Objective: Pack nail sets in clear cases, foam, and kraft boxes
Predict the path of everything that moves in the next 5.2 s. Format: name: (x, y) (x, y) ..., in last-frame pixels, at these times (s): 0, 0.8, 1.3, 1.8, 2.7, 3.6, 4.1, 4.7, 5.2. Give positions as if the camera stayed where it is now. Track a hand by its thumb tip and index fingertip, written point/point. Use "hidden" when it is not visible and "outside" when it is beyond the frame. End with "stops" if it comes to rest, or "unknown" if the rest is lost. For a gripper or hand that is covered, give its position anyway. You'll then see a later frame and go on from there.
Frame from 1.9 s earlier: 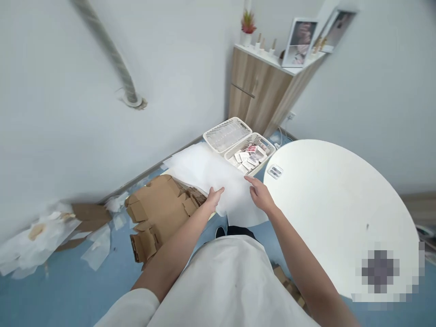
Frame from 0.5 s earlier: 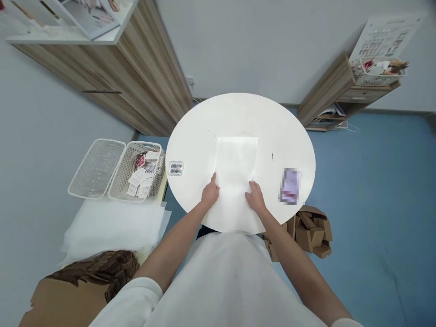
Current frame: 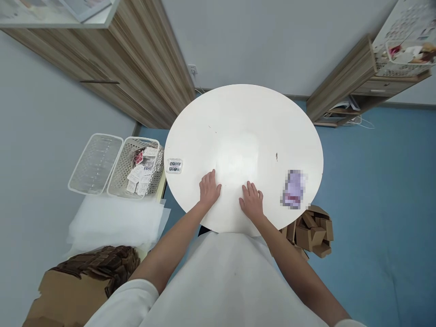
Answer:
clear case of dark nails: (175, 165) (175, 165) (175, 165) (173, 166) (212, 186) (237, 198) (229, 205) stops
left hand: (219, 185)/(214, 171) (228, 200)/(228, 182) (219, 205)/(218, 186) (166, 173)/(164, 167) (204, 189)/(209, 183) (226, 207)/(226, 194) (218, 217)/(222, 211) (215, 206)/(217, 204) (215, 204)/(222, 194)
right hand: (242, 198)/(242, 187) (244, 201)/(245, 187) (239, 201)/(243, 188) (177, 184)/(186, 171) (219, 202)/(219, 190) (237, 217)/(234, 208) (235, 216)/(231, 218) (244, 214)/(241, 216) (243, 208)/(242, 206)

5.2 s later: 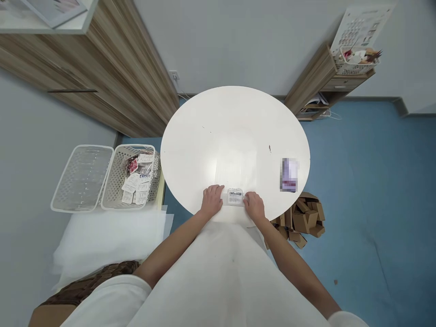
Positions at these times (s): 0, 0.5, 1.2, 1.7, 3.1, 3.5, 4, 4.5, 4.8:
white foam sheet: (236, 179) (235, 178) (230, 187) (229, 181) (228, 180) (228, 184) stops
left hand: (220, 199)/(225, 189) (228, 209)/(232, 202) (223, 218)/(226, 210) (227, 207)/(227, 204) (224, 211)/(225, 198) (226, 206)/(224, 201) (214, 195)/(212, 196) (211, 192)/(206, 195) (208, 192)/(209, 184)
right hand: (247, 200)/(245, 198) (241, 207)/(239, 202) (235, 218)/(235, 215) (237, 207)/(235, 205) (229, 210)/(230, 201) (229, 205)/(230, 203) (236, 197)/(237, 195) (241, 191)/(240, 188) (243, 191)/(246, 184)

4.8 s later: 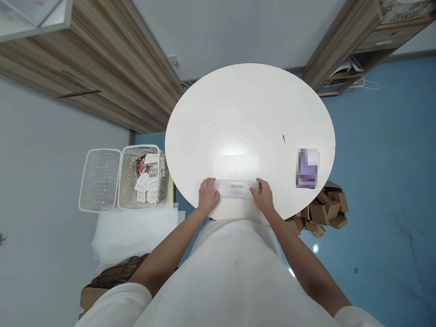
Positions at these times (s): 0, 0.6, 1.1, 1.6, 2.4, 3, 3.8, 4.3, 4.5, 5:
white foam sheet: (236, 182) (236, 179) (237, 180) (230, 181) (231, 185) (231, 186) (230, 203) (232, 194) stops
left hand: (216, 191)/(216, 182) (232, 204)/(239, 190) (235, 208)/(240, 190) (220, 196)/(210, 181) (227, 200)/(226, 202) (229, 203)/(230, 191) (224, 223)/(230, 208) (225, 200)/(223, 195) (225, 199)/(222, 193) (225, 203)/(221, 196)
right hand: (253, 189)/(256, 180) (248, 188)/(251, 180) (251, 192)/(255, 189) (240, 196)/(239, 188) (234, 204)/(232, 195) (235, 198)/(233, 191) (231, 223)/(227, 209) (233, 192)/(235, 194) (234, 193)/(237, 187) (236, 213)/(236, 200)

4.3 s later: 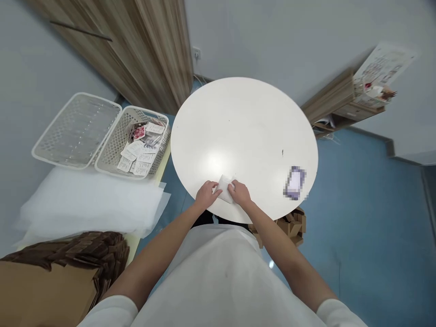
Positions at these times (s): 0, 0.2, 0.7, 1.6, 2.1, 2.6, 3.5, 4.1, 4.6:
white foam sheet: (225, 188) (224, 189) (226, 186) (190, 155) (187, 149) stops
kraft mailer box: (44, 292) (44, 292) (44, 292) (44, 292) (44, 292) (44, 292) (44, 292) (52, 301) (37, 303)
left hand: (222, 190)/(219, 185) (221, 190)/(218, 183) (221, 193)/(217, 187) (181, 164)/(178, 156) (180, 161)/(175, 147) (181, 185)/(173, 174) outside/(49, 324) outside outside
right hand: (230, 185)/(230, 188) (231, 186)/(234, 182) (230, 204)/(231, 193) (190, 166)/(195, 159) (185, 161)/(192, 150) (191, 188)/(197, 170) (75, 306)/(64, 281) (77, 302)/(78, 276) (39, 311)/(51, 277)

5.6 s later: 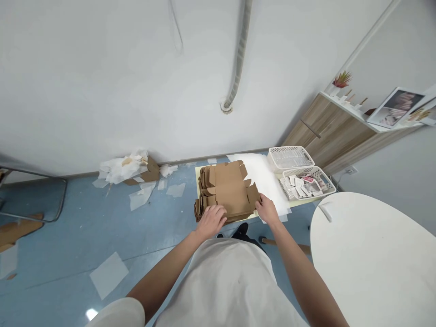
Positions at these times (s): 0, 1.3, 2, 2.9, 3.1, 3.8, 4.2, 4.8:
kraft mailer box: (230, 190) (359, 270) (368, 292) (365, 288) (361, 289) (366, 285) (359, 286) (346, 278)
left hand: (225, 219)/(227, 216) (339, 251)/(335, 236) (359, 268)/(356, 264) (334, 264)/(343, 274) (337, 266)/(342, 274) (343, 273)/(369, 272) (334, 276)/(361, 276) (329, 252)/(323, 245)
right hand: (257, 204)/(253, 197) outside/(395, 318) outside outside outside/(408, 325) (399, 318)/(400, 316) (340, 307)/(370, 297) (334, 298)/(362, 289)

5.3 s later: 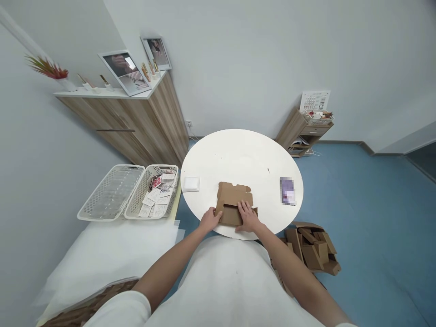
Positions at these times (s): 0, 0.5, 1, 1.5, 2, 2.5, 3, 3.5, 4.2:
kraft mailer box: (234, 203) (231, 207) (233, 207) (237, 203) (235, 201) (239, 201) (239, 201) (244, 198) (246, 184)
left hand: (222, 212)/(217, 213) (219, 217)/(212, 220) (215, 217)/(213, 219) (225, 222)/(218, 205) (226, 227)/(225, 200) (229, 225)/(229, 200) (235, 227)/(230, 202) (241, 218)/(228, 199) (243, 199)/(232, 191)
right hand: (236, 232)/(238, 202) (233, 236)/(236, 205) (235, 238)/(236, 206) (243, 231)/(240, 202) (243, 222)/(246, 200) (261, 209)/(257, 211) (253, 215)/(254, 215) (256, 214)/(262, 208) (254, 205)/(259, 194)

